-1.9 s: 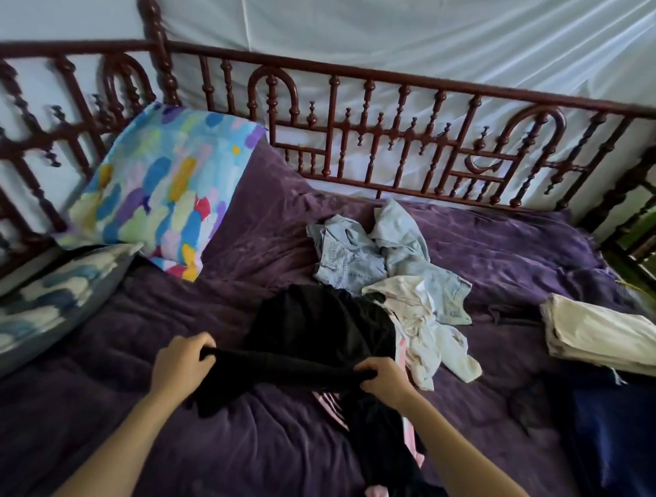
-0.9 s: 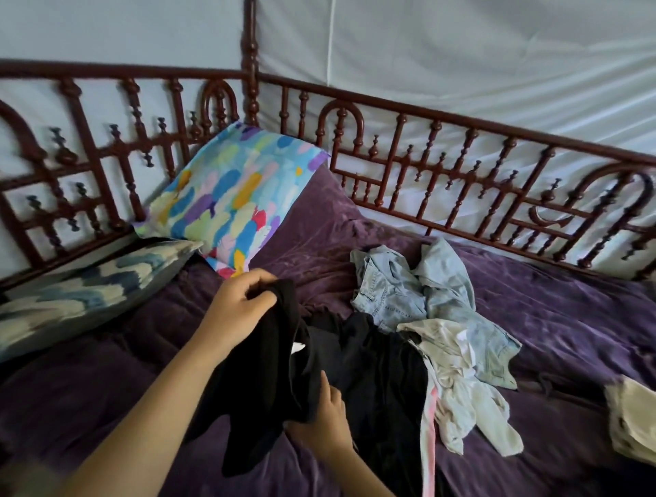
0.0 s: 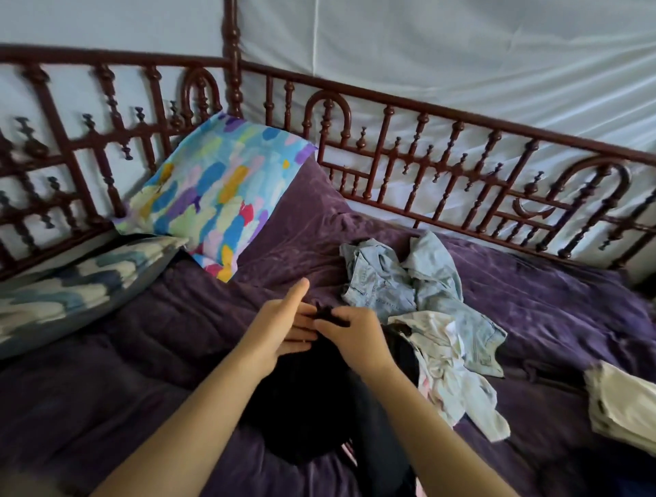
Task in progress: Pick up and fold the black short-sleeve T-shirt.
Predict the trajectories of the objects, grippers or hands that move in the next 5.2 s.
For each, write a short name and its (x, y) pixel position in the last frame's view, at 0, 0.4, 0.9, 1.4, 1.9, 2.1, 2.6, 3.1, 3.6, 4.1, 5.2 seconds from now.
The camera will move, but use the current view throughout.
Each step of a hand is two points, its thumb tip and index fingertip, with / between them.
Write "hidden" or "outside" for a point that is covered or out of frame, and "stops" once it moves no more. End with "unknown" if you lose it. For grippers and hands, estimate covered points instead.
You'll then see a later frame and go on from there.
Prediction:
black short-sleeve T-shirt: (313, 395) (263, 423) (215, 386) (205, 381) (237, 368) (280, 348) (352, 313) (409, 317) (336, 390) (331, 380) (338, 340)
left hand: (310, 283)/(322, 316) (244, 353)/(248, 342) (159, 299)/(170, 286) (112, 268)/(131, 245) (152, 169)/(144, 161) (172, 129)/(178, 119) (281, 96)/(297, 86) (310, 33)/outside (264, 232)/(267, 241) (276, 275)/(273, 281) (270, 377)/(269, 377)
right hand: (314, 322)/(333, 338) (286, 415)/(261, 387) (239, 426)/(256, 368) (245, 366)/(241, 360) (294, 369)/(291, 358) (334, 316)/(365, 299) (530, 199)/(525, 195) outside (477, 314)/(468, 310) (433, 344)/(438, 341) (386, 446)/(393, 450)

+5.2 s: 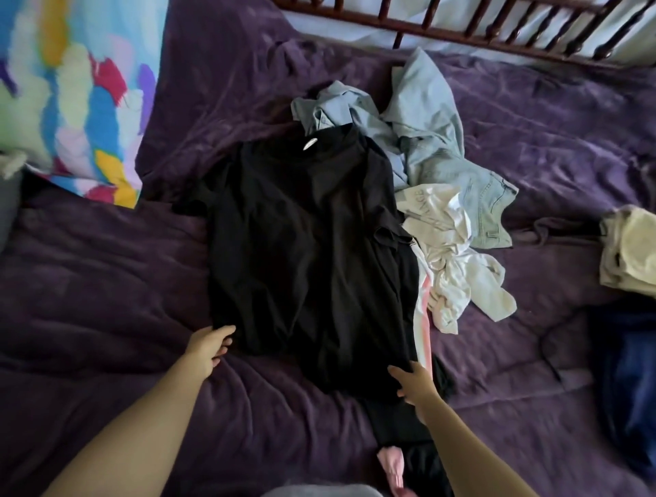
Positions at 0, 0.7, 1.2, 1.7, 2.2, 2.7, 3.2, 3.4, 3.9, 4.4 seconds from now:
black short-sleeve T-shirt: (313, 261) (298, 340) (291, 374) (290, 395) (286, 390) (293, 385) (290, 415) (293, 404) (308, 413) (317, 336)
left hand: (235, 327)/(234, 329) (126, 375)/(140, 385) outside/(137, 482) outside outside outside/(118, 470) outside outside (248, 386)/(240, 355) (301, 292)/(292, 264)
right hand: (389, 368)/(397, 368) (472, 385)/(469, 385) (430, 472)/(439, 455) outside/(437, 486) (429, 482)/(423, 482) (452, 442)/(455, 443) outside/(456, 479) outside/(452, 472) (409, 384)/(416, 358) (430, 276)/(431, 280)

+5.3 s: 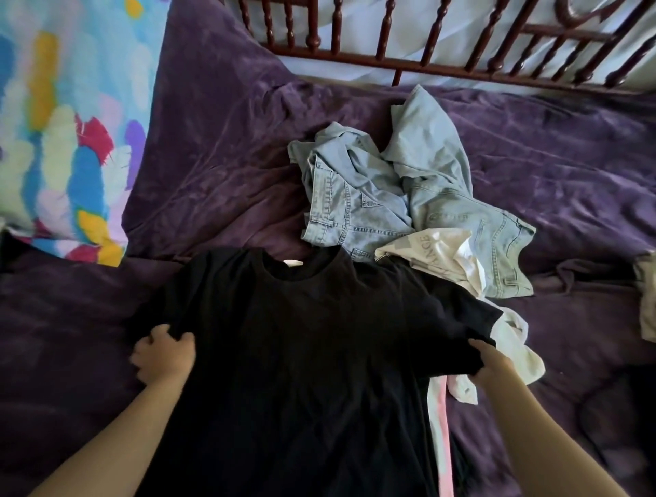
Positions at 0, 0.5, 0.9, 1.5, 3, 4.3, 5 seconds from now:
black short-sleeve T-shirt: (302, 395) (279, 397) (281, 392) (284, 396) (294, 388) (286, 420) outside
left hand: (184, 334)/(161, 328) (156, 324)/(152, 327) (79, 303)/(84, 299) (92, 319)/(73, 317) (228, 386)/(216, 397) (147, 382)/(148, 356) (115, 481)/(113, 457)
right hand: (468, 342)/(472, 343) (321, 371)/(334, 347) (333, 363)/(344, 332) (330, 364)/(345, 334) (383, 321)/(393, 307) (432, 369)/(419, 348) (418, 442)/(436, 440)

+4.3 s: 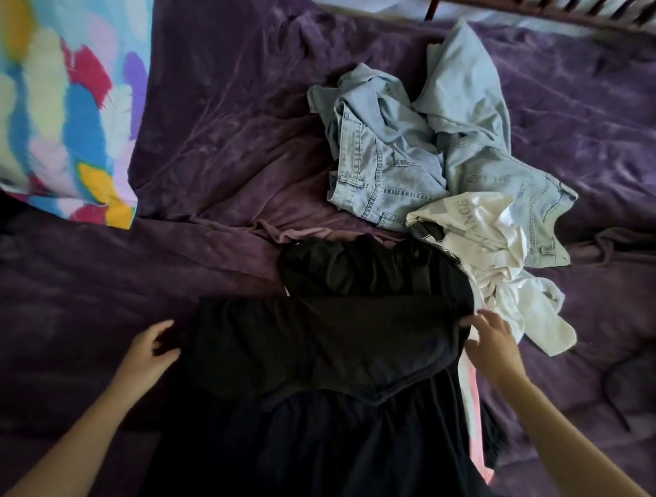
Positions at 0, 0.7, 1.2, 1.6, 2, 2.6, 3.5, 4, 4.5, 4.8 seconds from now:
black short-sleeve T-shirt: (323, 389) (321, 451) (317, 480) (320, 481) outside outside (275, 472) (269, 453) (261, 435) (264, 432)
left hand: (175, 352)/(172, 325) (160, 455)/(157, 434) (197, 409)/(214, 378) (178, 440)/(175, 411) outside outside outside outside/(172, 483) outside outside
right hand: (471, 341)/(456, 319) (469, 417)/(483, 413) (419, 398)/(411, 371) (464, 434)/(463, 411) outside outside outside outside outside outside

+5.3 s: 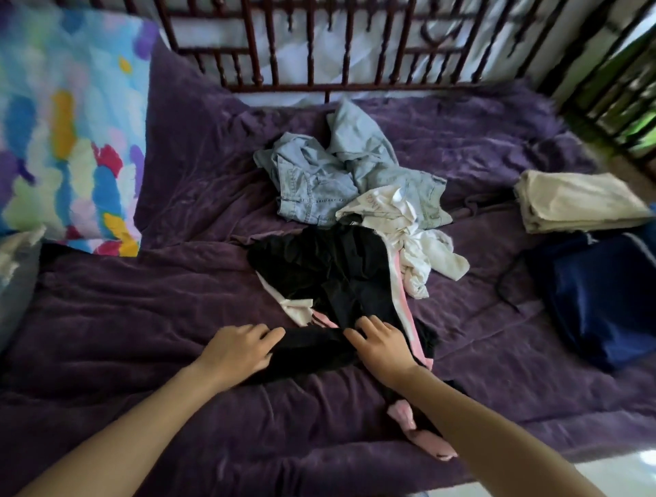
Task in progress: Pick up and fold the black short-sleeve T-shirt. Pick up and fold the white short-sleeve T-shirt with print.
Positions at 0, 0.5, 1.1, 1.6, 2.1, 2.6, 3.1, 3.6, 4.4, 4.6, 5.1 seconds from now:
black short-sleeve T-shirt: (305, 350) (483, 249) (579, 206) stops
white T-shirt with black print: (405, 236) (405, 236) (405, 236) (405, 236) (405, 236) (405, 236) (405, 236) (414, 233) (582, 125) (622, 105) (566, 114)
left hand: (260, 378)/(275, 332) (533, 209)/(533, 195) (601, 220)/(588, 203) (506, 224)/(489, 207) (386, 339)/(377, 326) (335, 311)/(325, 296) (347, 258)/(339, 246) (336, 253)/(330, 246) (523, 144)/(500, 88) outside outside
right hand: (359, 342)/(348, 327) (607, 224)/(605, 209) outside (581, 232)/(582, 215) (495, 315)/(482, 291) (446, 297)/(441, 285) (440, 262)/(440, 251) (407, 261)/(419, 250) (592, 27)/(614, 8) outside unknown

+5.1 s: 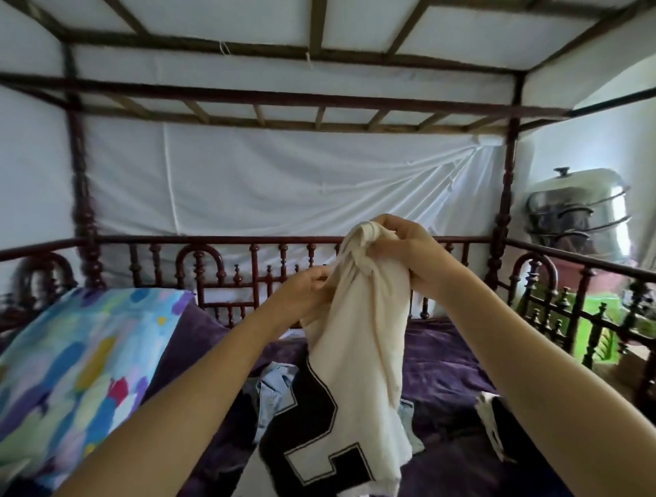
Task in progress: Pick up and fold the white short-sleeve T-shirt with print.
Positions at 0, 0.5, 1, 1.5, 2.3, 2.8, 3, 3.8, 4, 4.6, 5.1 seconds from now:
white T-shirt with black print: (343, 379) (303, 421) (228, 445) (223, 443) (221, 465) (279, 451) (312, 442) (345, 439) (320, 453) (281, 494) outside
left hand: (346, 288)/(347, 288) (273, 280)/(277, 279) (239, 312)/(246, 310) (232, 293)/(238, 292) (216, 306)/(224, 300) (199, 352)/(202, 362) (265, 393)/(258, 359) (279, 388)/(269, 406) (243, 355)/(244, 372) (162, 311)/(178, 321) (41, 245)/(39, 244)
right hand: (367, 251)/(362, 238) (363, 315)/(363, 314) (320, 355)/(317, 338) (245, 399)/(263, 359) (273, 397)/(273, 375) (299, 302)/(290, 302) (302, 295)/(295, 293) (386, 289)/(381, 286) (394, 317)/(392, 316) (376, 440)/(367, 430) (388, 299)/(398, 320)

